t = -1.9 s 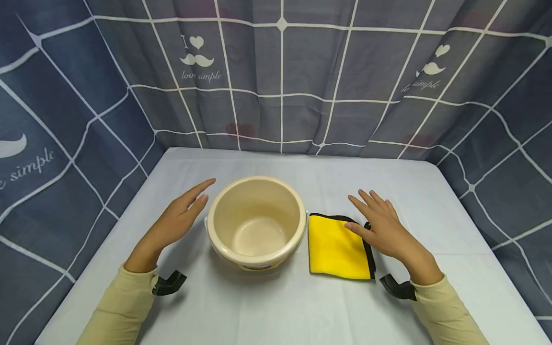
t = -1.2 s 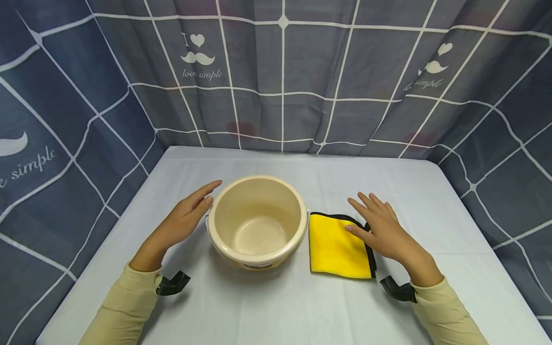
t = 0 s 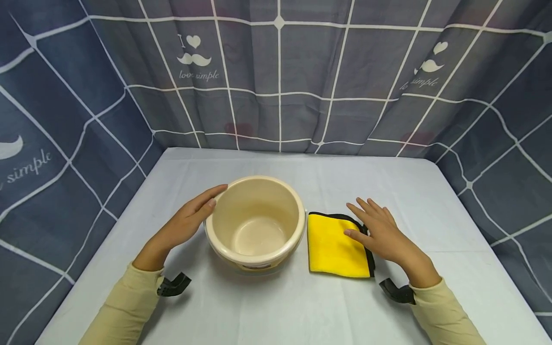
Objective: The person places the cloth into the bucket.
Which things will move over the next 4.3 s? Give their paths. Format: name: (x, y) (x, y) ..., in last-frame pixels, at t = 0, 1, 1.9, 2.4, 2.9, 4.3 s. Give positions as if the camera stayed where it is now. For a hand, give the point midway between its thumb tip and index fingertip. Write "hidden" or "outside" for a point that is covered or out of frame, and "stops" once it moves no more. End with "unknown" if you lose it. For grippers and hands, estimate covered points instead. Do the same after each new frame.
right hand: (347, 220) (342, 232) (342, 247) (342, 248) (342, 249) (348, 238)

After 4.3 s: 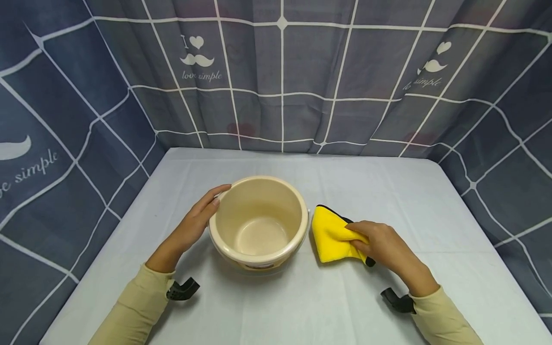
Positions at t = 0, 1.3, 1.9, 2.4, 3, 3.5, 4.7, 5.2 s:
yellow cloth with black trim: (339, 237) (339, 231) (339, 229) (339, 228) (343, 223) (345, 220) (344, 215) (344, 212)
right hand: (351, 238) (352, 232) (353, 231) (354, 229) (356, 226) (360, 223) (359, 219) (359, 216)

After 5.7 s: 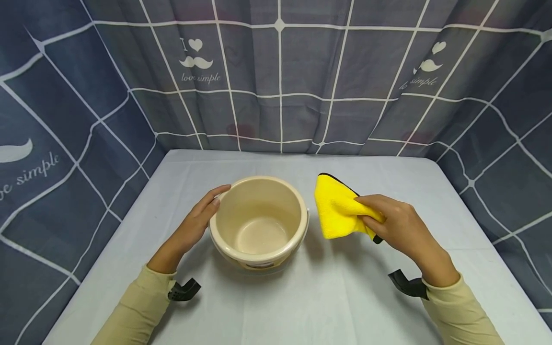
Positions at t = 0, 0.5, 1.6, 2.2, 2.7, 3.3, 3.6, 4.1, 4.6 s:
yellow cloth with black trim: (344, 208) (341, 207) (332, 200) (327, 198) (323, 198) (317, 199) (313, 199) (308, 199) (302, 200)
right hand: (360, 212) (358, 210) (349, 202) (344, 200) (340, 199) (335, 198) (332, 197) (326, 197) (321, 196)

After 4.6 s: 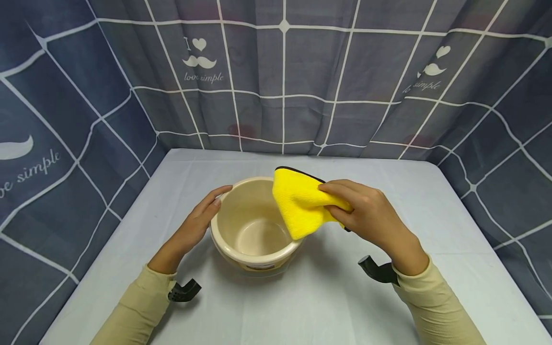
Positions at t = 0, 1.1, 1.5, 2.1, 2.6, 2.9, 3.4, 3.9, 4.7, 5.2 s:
yellow cloth with black trim: (305, 202) (292, 204) (288, 205) (282, 208) (278, 209) (276, 213) (272, 216) (268, 219) (268, 224) (267, 227)
right hand: (325, 198) (311, 198) (306, 199) (298, 202) (292, 203) (288, 204) (283, 205) (274, 210) (268, 216) (264, 220)

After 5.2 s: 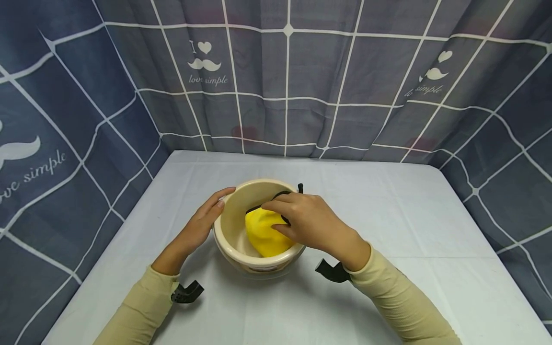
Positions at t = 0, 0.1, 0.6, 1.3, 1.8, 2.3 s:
right hand: (267, 221) (266, 221) (264, 224) (269, 222) (278, 216) (289, 208)

